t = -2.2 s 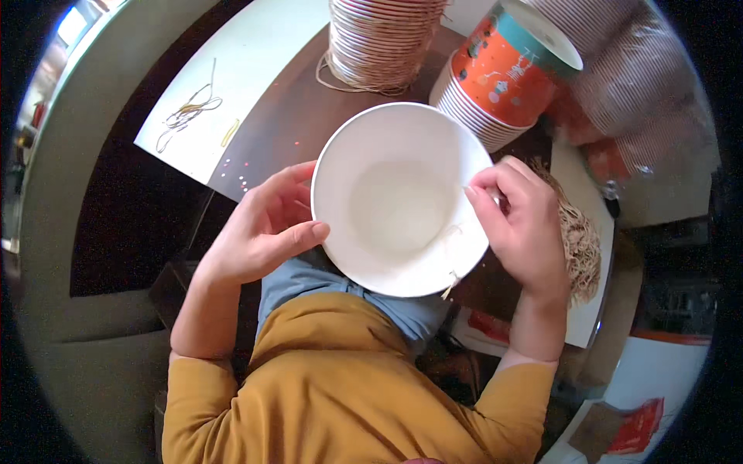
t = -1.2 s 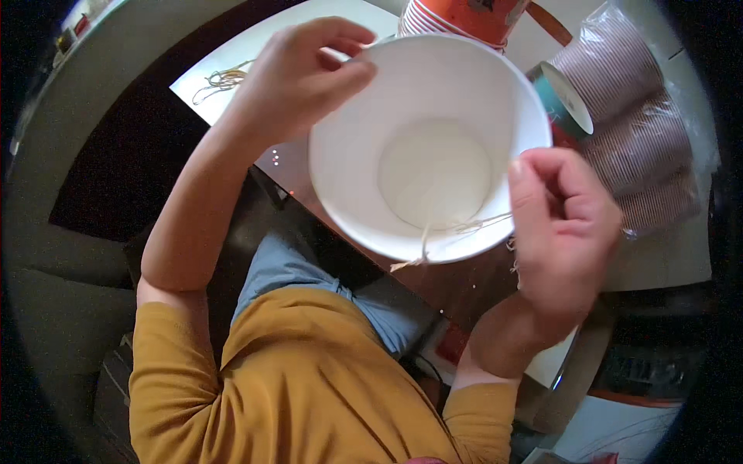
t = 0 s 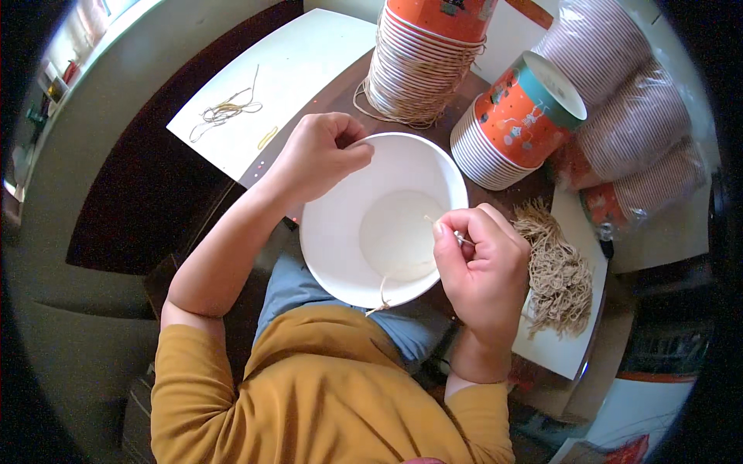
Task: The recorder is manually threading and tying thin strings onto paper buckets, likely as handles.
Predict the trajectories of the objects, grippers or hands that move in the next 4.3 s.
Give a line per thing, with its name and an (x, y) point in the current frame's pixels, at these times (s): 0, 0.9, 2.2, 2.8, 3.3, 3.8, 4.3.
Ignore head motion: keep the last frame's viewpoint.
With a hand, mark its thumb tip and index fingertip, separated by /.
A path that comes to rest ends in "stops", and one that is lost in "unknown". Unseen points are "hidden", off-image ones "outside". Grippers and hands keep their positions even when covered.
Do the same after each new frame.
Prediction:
orange paper bucket with white interior: (384, 220) (434, 239) (434, 237) (440, 234) (443, 219) (447, 197) (447, 200)
thin beige string: (401, 273) (398, 215) (381, 199) (385, 198) (384, 211) (378, 160) (387, 202)
left hand: (366, 151)/(359, 151) (353, 195)/(366, 187) (366, 200)/(368, 192) (366, 206)/(379, 194) (346, 201)/(347, 204) (362, 211)/(360, 154) (354, 201)/(363, 223)
right hand: (442, 229)/(447, 229) (411, 213)/(416, 212) (386, 196)/(385, 207) (393, 200)/(387, 199) (372, 284)/(406, 196) (430, 263)/(425, 247) (433, 267)/(428, 251)

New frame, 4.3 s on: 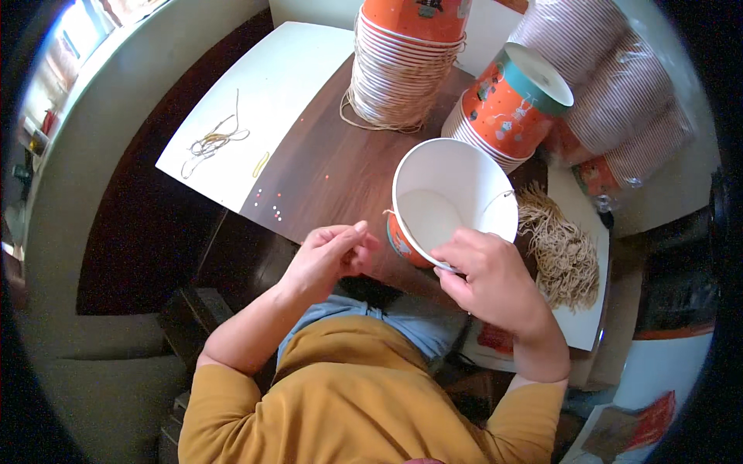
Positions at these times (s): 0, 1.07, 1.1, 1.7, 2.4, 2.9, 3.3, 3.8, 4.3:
orange paper bucket with white interior: (450, 206) (456, 214) (457, 214) (449, 218) (456, 243) (476, 226) (468, 230) (387, 169) (363, 161)
thin beige string: (392, 216) (430, 252) (431, 252) (431, 237) (402, 223) (411, 233) (414, 264) (378, 220) (354, 209)
left hand: (359, 218)/(371, 237) (394, 215)/(401, 223) (396, 216)/(403, 224) (385, 218)/(383, 218) (400, 252)/(407, 249) (407, 260)/(408, 250) (391, 263)/(395, 260) (384, 242)/(380, 236) (360, 239)/(354, 233)
right hand: (445, 271)/(438, 257) (462, 277)/(463, 268) (462, 277)/(463, 268) (481, 267)/(483, 258) (446, 193)/(445, 179) (434, 259)/(438, 251) (421, 294)/(428, 291) (403, 234)/(396, 228) (378, 231)/(362, 223)

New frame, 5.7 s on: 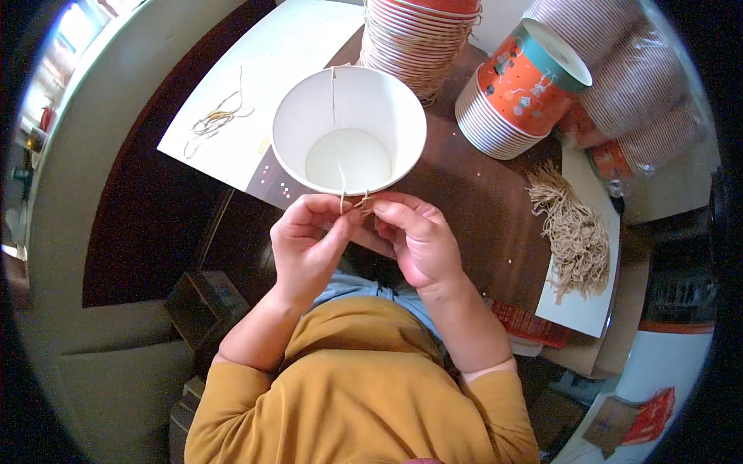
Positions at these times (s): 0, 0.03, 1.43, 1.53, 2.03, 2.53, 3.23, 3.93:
orange paper bucket with white interior: (349, 132) (349, 133) (349, 130) (349, 133) (355, 136) (357, 145) (387, 155) outside
thin beige string: (344, 189) (344, 189) (342, 188) (339, 191) (345, 191) (349, 183) (335, 205) hidden
left hand: (352, 213)/(346, 208) (352, 214)/(347, 208) (337, 212)/(335, 208) (337, 210)/(335, 206) (345, 212)/(342, 209) (356, 229)/(350, 226) (284, 219)/(293, 224) unknown
right hand: (383, 204)/(368, 200) (383, 204)/(367, 200) (380, 193)/(363, 192) (379, 193)/(362, 194) (378, 213)/(382, 213) (358, 239)/(361, 225) (433, 132)/(453, 94) unknown

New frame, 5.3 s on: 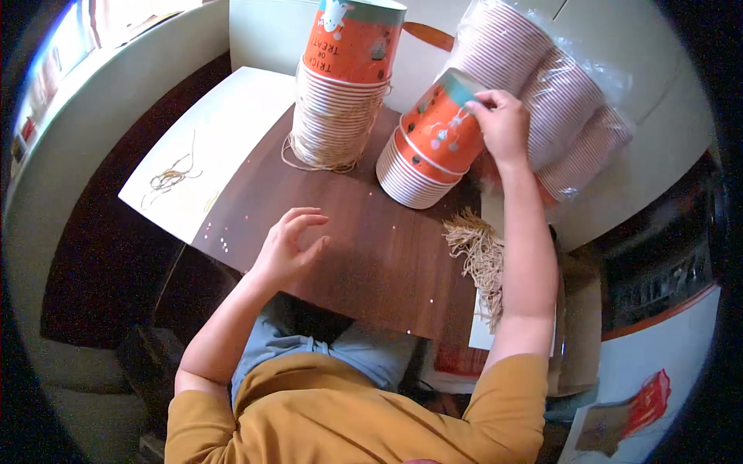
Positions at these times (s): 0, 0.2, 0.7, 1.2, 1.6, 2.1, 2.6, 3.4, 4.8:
orange paper bucket with white interior: (447, 121) (469, 100) (479, 160) (378, 243) (373, 238) (394, 240) (394, 240) (394, 240) (379, 248)
thin beige string: hidden hidden hidden hidden (503, 264) (520, 217) (506, 182) (468, 221) (347, 210)
left hand: (325, 239)/(323, 220) (319, 252)/(316, 233) (350, 257)/(346, 226) (314, 228)/(320, 219) (320, 203)/(323, 194) (339, 189)/(343, 173) (492, 222)/(486, 180) (437, 236)/(429, 242) (325, 210)/(331, 204)
right hand: (469, 102)/(477, 98) (497, 87)/(505, 81) (554, 212)/(552, 197) (435, 269)/(430, 255) (504, 263)/(505, 262) (533, 215)/(530, 217) (556, 151)/(547, 153) (513, 208)/(511, 204) (354, 211)/(357, 216)

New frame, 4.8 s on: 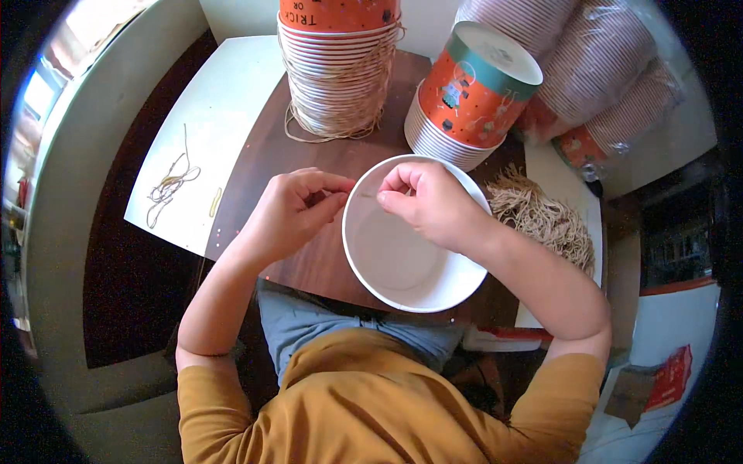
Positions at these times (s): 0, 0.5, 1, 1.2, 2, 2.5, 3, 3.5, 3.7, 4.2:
orange paper bucket with white interior: (413, 237) (412, 235) (420, 238) (416, 236) (425, 217) (423, 221) (429, 227) (406, 209) (363, 200) (332, 195)
thin beige string: (370, 196) (363, 197) (357, 205) (383, 220) (393, 302) (401, 290) (402, 325) (391, 283) (369, 295) (352, 290)
left hand: (343, 200)/(350, 189) (343, 201)/(353, 189) (346, 210)/(347, 201) (320, 238)/(322, 241) (385, 292)/(398, 279) (379, 297)/(386, 301) (389, 306)/(395, 304) (381, 291)/(374, 286) (365, 281)/(358, 278) (336, 279)/(335, 270)
right hand: (378, 197)/(383, 201) (373, 196)/(375, 203) (367, 205)/(371, 210) (399, 272)/(413, 242) (380, 330)/(389, 327) (410, 299)/(407, 280) (414, 318)/(414, 297) (400, 293)/(405, 281) (380, 287)/(376, 268) (366, 272)/(354, 265)

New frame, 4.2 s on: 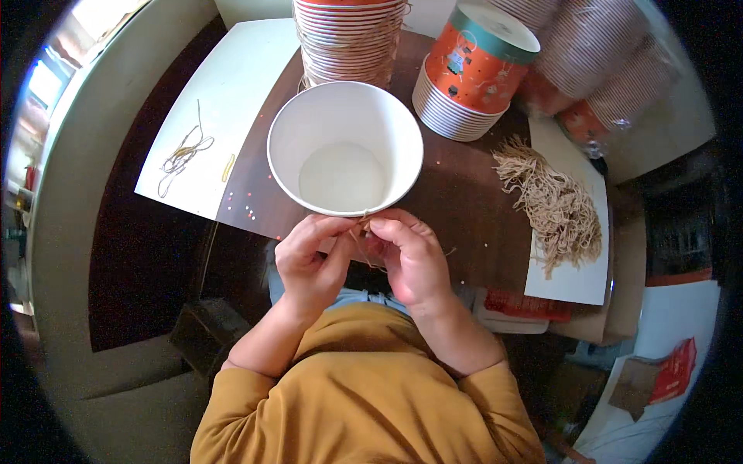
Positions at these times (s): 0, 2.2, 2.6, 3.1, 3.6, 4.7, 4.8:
orange paper bucket with white interior: (345, 150) (326, 186) (340, 186) (425, 160) (445, 157) (410, 185) (412, 185)
thin beige string: (363, 241) (347, 259) (368, 275) (423, 208) (423, 146) (381, 257) (385, 260)
left hand: (348, 232)/(347, 221) (325, 263)/(323, 251) (339, 285)/(338, 275) (363, 222)/(370, 209) (345, 163)/(358, 152) (379, 118)/(373, 116) (382, 121)/(373, 120)
right hand: (378, 222)/(366, 215) (350, 257)/(344, 231) (384, 253)/(381, 245) (465, 246)/(436, 167) (497, 135)/(494, 133) (458, 141)/(462, 140) (463, 141)/(462, 141)

